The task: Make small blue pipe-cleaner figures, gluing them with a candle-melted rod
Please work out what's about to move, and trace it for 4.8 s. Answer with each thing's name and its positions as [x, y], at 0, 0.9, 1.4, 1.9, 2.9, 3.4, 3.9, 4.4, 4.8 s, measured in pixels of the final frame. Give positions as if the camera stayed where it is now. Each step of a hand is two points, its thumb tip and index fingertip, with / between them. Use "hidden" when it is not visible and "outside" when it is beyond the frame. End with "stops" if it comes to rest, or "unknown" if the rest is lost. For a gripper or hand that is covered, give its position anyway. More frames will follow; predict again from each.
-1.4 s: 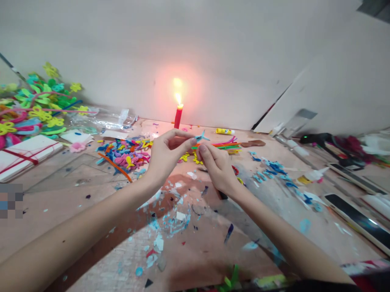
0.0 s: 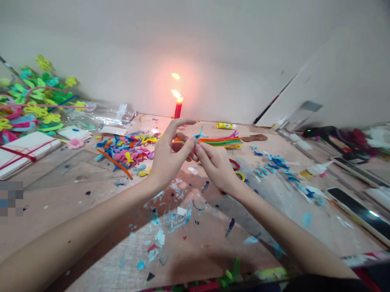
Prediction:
left hand: [199, 140]/[197, 124] [196, 137]/[196, 134] [198, 137]/[197, 133] [202, 138]/[200, 137] [198, 139]/[189, 124] [197, 136]/[198, 139] [196, 139]/[196, 143] stops
right hand: [195, 146]/[198, 161] [204, 138]/[204, 157] [201, 140]/[201, 158] [201, 139]/[203, 157] [206, 134]/[205, 145] [199, 138]/[201, 148] [199, 139]/[197, 149] [192, 147]/[191, 149] [192, 147]/[191, 148]

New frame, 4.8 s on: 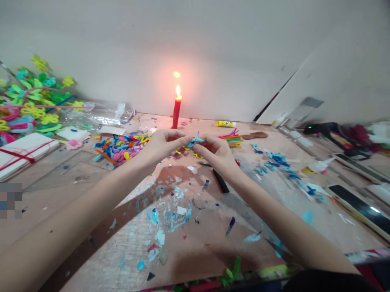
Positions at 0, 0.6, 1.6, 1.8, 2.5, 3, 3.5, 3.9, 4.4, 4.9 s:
light blue pipe-cleaner figure: [196, 140] [192, 141] [186, 133] [187, 131] [200, 130] [202, 131] [201, 133] [201, 137] [202, 136] [197, 129]
small translucent white scrap: hidden hidden [193, 169] [210, 140] [207, 132] [207, 132] [206, 132] [210, 129] [214, 126] [202, 132]
left hand: [195, 138]/[193, 144] [192, 140]/[193, 142] [184, 135]/[184, 134] [187, 132]/[185, 130] [202, 131]/[197, 129] [202, 131]/[199, 132] [202, 133]/[200, 133] [202, 136]/[200, 136] [202, 137]/[200, 136] [199, 131]/[195, 130]
right hand: [191, 146]/[190, 147] [194, 142]/[193, 146] [198, 169]/[197, 170] [208, 143]/[210, 142] [214, 137]/[207, 137] [214, 138]/[206, 136] [215, 139]/[202, 139] [213, 147]/[200, 139] [214, 133]/[213, 125] [210, 140]/[202, 140]

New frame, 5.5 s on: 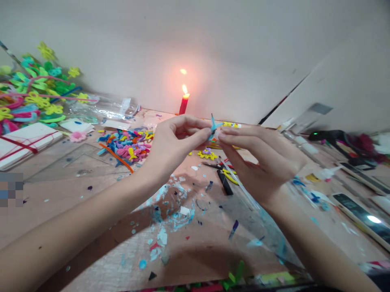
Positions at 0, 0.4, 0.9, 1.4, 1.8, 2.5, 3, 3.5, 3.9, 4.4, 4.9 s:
light blue pipe-cleaner figure: [213, 127] [213, 128] [214, 130] [211, 139] [206, 140] [200, 135] [199, 132] [204, 139] [203, 139] [197, 148] [208, 133]
small translucent white scrap: [218, 132] [218, 133] hidden hidden hidden [214, 132] [206, 160] hidden hidden hidden hidden
left hand: [214, 131]/[211, 129] [214, 131]/[211, 130] [214, 134]/[211, 133] [213, 141]/[212, 141] [208, 145]/[207, 143] [202, 137]/[198, 135] [200, 134]/[199, 130] [200, 137]/[201, 132] [202, 135]/[201, 133] [196, 125]/[194, 125] [211, 155]/[209, 153]
right hand: [225, 142]/[217, 139] [224, 142]/[216, 140] [223, 144]/[213, 145] [219, 151]/[212, 154] [214, 151]/[207, 157] [217, 135]/[216, 135] [207, 153]/[207, 153] [212, 138]/[210, 136] [209, 139]/[211, 145] [200, 147]/[202, 153] [213, 134]/[213, 142]

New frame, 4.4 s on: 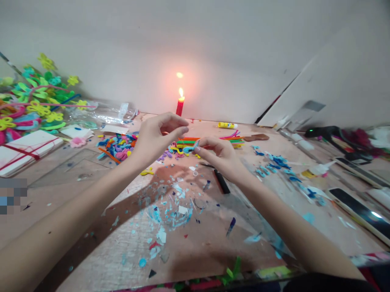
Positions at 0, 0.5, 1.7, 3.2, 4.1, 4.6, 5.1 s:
light blue pipe-cleaner figure: [191, 148] [201, 134] [203, 133] [198, 130] [194, 132] [193, 130] [195, 128]
left hand: [189, 128]/[188, 127] [205, 155]/[203, 153] [207, 145]/[205, 145] [193, 130]/[191, 135] [193, 130]/[192, 134] [195, 132]/[194, 133] [192, 135]/[193, 130]
right hand: [194, 148]/[196, 153] [206, 135]/[206, 143] [209, 133]/[209, 142] [201, 138]/[196, 141] [194, 124]/[197, 128] [196, 123]/[197, 125] [199, 119]/[199, 122]

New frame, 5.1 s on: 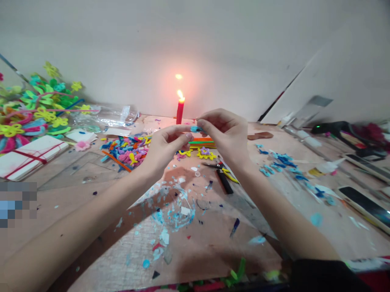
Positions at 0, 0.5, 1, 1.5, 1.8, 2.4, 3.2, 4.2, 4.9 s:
light blue pipe-cleaner figure: [195, 129] [195, 129] [192, 130] [192, 130] [192, 131] [200, 119] [192, 129] [193, 132] [193, 132]
left hand: [192, 136]/[193, 131] [191, 134]/[192, 128] [191, 131]/[189, 129] [191, 131]/[188, 132] [192, 133]/[189, 133] [198, 128]/[200, 131] [147, 138]/[145, 140] [127, 143]/[123, 144] [133, 138]/[134, 139]
right hand: [199, 120]/[199, 123] [198, 120]/[198, 123] [195, 121]/[195, 124] [192, 123]/[192, 127] [191, 126]/[195, 130] [199, 107]/[204, 115] [191, 121]/[194, 126] [192, 125]/[194, 130] [192, 125]/[195, 130]

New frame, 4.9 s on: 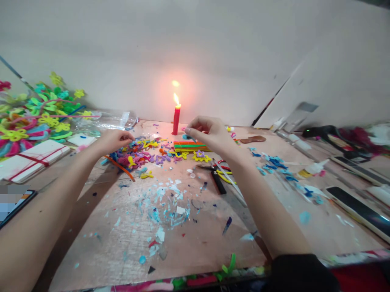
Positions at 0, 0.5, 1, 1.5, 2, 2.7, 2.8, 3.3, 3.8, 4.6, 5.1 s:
light blue pipe-cleaner figure: [186, 136] [186, 137] [186, 137] [185, 138] [184, 139] [174, 149] [174, 152] [174, 168] stops
small blue pipe-cleaner piece: hidden hidden hidden hidden hidden [151, 131] [151, 132] [154, 134] [156, 136] [166, 144] [171, 164]
translucent glue rod: [230, 182] [230, 182] [230, 182] [230, 182] [230, 182] [230, 182] [230, 182] [230, 182] [230, 182] [230, 182] [213, 168]
left hand: [132, 142]/[133, 143] [138, 152]/[137, 153] [142, 136]/[134, 143] [146, 135]/[143, 142] unknown
right hand: [185, 130]/[188, 134] [185, 130]/[188, 135] [184, 131]/[187, 135] [184, 132]/[184, 136] [182, 133]/[184, 137] [170, 143]/[176, 148] [170, 146]/[175, 150] [173, 161]/[179, 165] [215, 160]/[219, 162] [232, 174]/[223, 174] [198, 169]/[203, 165]

